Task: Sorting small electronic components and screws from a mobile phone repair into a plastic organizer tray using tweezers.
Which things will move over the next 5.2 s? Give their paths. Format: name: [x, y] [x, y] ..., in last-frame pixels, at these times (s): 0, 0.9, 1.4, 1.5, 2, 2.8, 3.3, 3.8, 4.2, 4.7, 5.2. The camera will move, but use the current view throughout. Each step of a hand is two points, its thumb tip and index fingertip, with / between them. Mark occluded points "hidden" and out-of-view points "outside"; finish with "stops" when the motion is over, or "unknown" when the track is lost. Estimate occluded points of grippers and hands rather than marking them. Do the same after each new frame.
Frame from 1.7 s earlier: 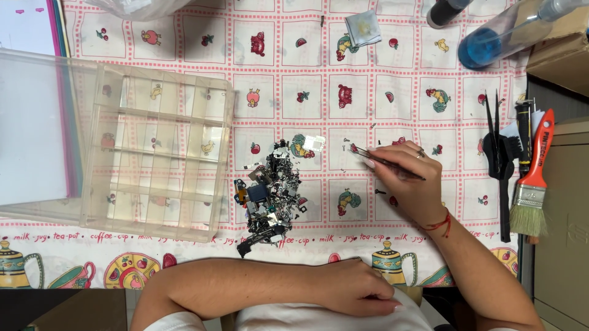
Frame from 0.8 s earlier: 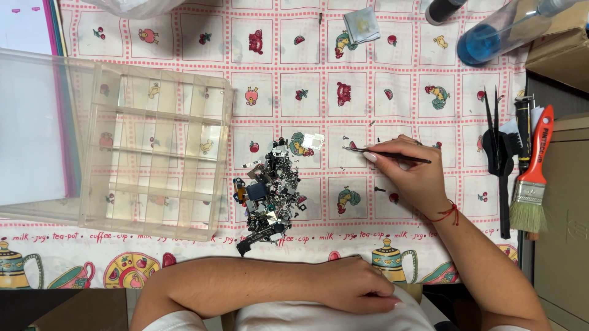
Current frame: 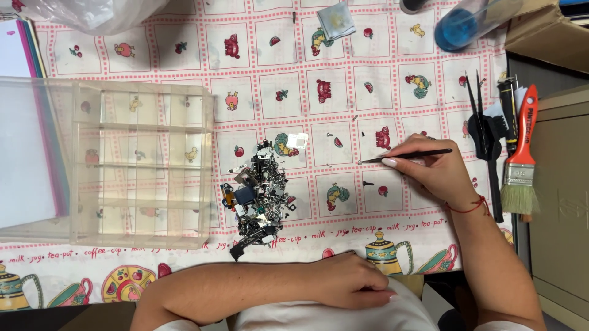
black fine-tipped tweezers: [408, 155] [418, 151] [422, 145] [418, 149] [413, 153] [430, 150] [412, 154] [427, 151] [431, 150] [450, 138] [421, 140]
right hand: [390, 163]/[387, 154] [397, 158]/[397, 151] [400, 152]/[400, 144] [398, 155]/[397, 146] [396, 158]/[394, 149] [405, 154]/[408, 148] [393, 158]/[393, 150] [406, 155]/[407, 148] [409, 155]/[410, 146] [425, 139]/[425, 132] [407, 148]/[394, 125]

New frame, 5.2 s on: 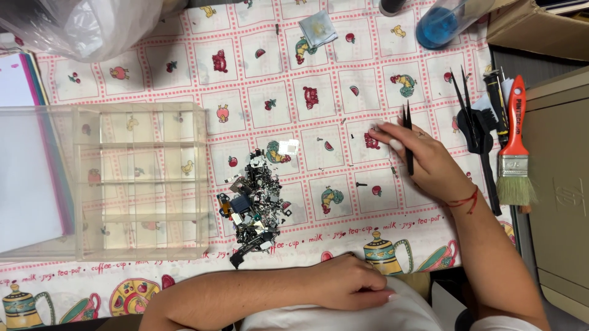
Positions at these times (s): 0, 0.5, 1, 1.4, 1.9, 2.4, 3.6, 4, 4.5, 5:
black fine-tipped tweezers: [408, 138] [423, 130] [465, 124] [471, 137] [343, 204] [299, 184] [296, 187] [307, 177] [354, 150] [367, 143]
right hand: [395, 146]/[380, 125] [405, 146]/[393, 118] [447, 126]/[442, 101] [467, 137]/[454, 103] [344, 211]/[327, 186] [281, 193]/[280, 182] [284, 195]/[283, 189] [291, 185]/[294, 181] [341, 153]/[350, 155] [353, 146]/[360, 148]

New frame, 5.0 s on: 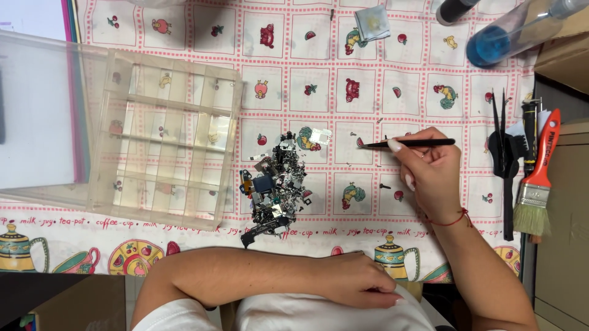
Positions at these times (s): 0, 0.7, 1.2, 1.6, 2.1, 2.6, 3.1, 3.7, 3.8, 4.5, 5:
black fine-tipped tweezers: [409, 143] [381, 109] [382, 107] [387, 108] [346, 149] [332, 159] [331, 160] [338, 159] [345, 159] [427, 172] [387, 177]
right hand: [393, 144]/[400, 147] [366, 110]/[374, 112] [366, 110]/[375, 108] [371, 112]/[380, 109] [332, 155]/[335, 147] [323, 162]/[327, 158] [322, 162]/[327, 160] [328, 161]/[333, 158] [334, 160]/[340, 156] [411, 176]/[418, 171] [384, 180]/[387, 177]

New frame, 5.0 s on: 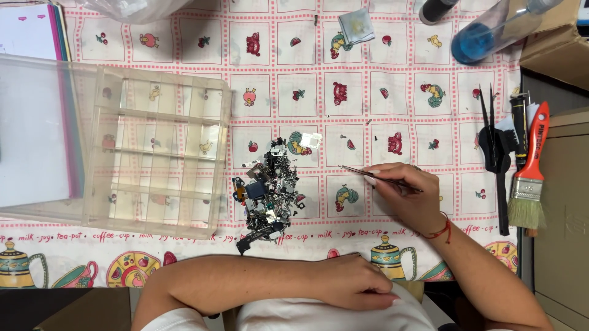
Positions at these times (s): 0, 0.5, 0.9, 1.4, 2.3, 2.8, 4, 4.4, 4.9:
black fine-tipped tweezers: [378, 177] [380, 176] [383, 175] [387, 173] [389, 177] [390, 176] [322, 197] [316, 198] [312, 196]
right hand: [376, 181]/[378, 178] [376, 180]/[378, 176] [373, 180]/[377, 173] [377, 179]/[381, 172] [382, 179]/[384, 174] [383, 180]/[387, 174] [314, 199]/[309, 191] [308, 199]/[301, 192] [302, 197]/[297, 193]

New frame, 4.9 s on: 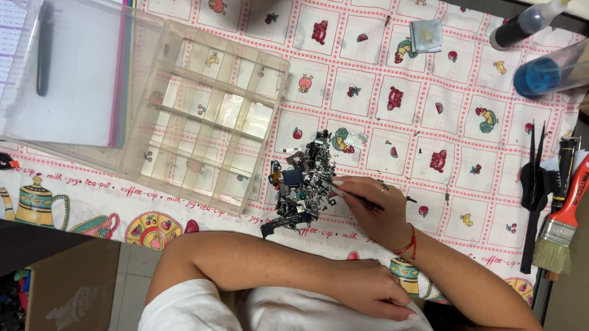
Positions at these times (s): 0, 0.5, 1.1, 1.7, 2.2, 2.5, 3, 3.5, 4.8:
black fine-tipped tweezers: [353, 194] [351, 194] [360, 198] [403, 248] [428, 236] [425, 230] [419, 231] [427, 217] [434, 219]
right hand: [343, 194]/[339, 188] [338, 194]/[336, 189] [349, 198]/[346, 192] [399, 246]/[394, 236] [414, 229]/[421, 226] [410, 224]/[415, 219] [407, 227]/[409, 218] [416, 216]/[418, 213] [422, 216]/[427, 218]

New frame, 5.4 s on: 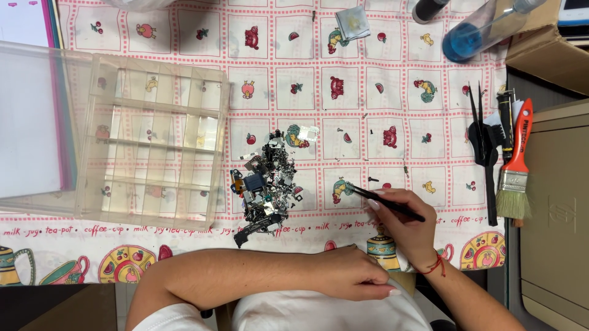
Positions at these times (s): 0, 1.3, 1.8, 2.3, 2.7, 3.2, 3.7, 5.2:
black fine-tipped tweezers: [387, 203] [379, 208] [376, 201] [379, 203] [383, 203] [378, 204] [378, 206] [360, 201]
right hand: [377, 205]/[381, 196] [384, 217]/[379, 205] [382, 209]/[377, 201] [382, 207]/[378, 205] [385, 205]/[381, 203] [380, 207]/[375, 204] [380, 209]/[376, 206] [351, 205]/[349, 196]

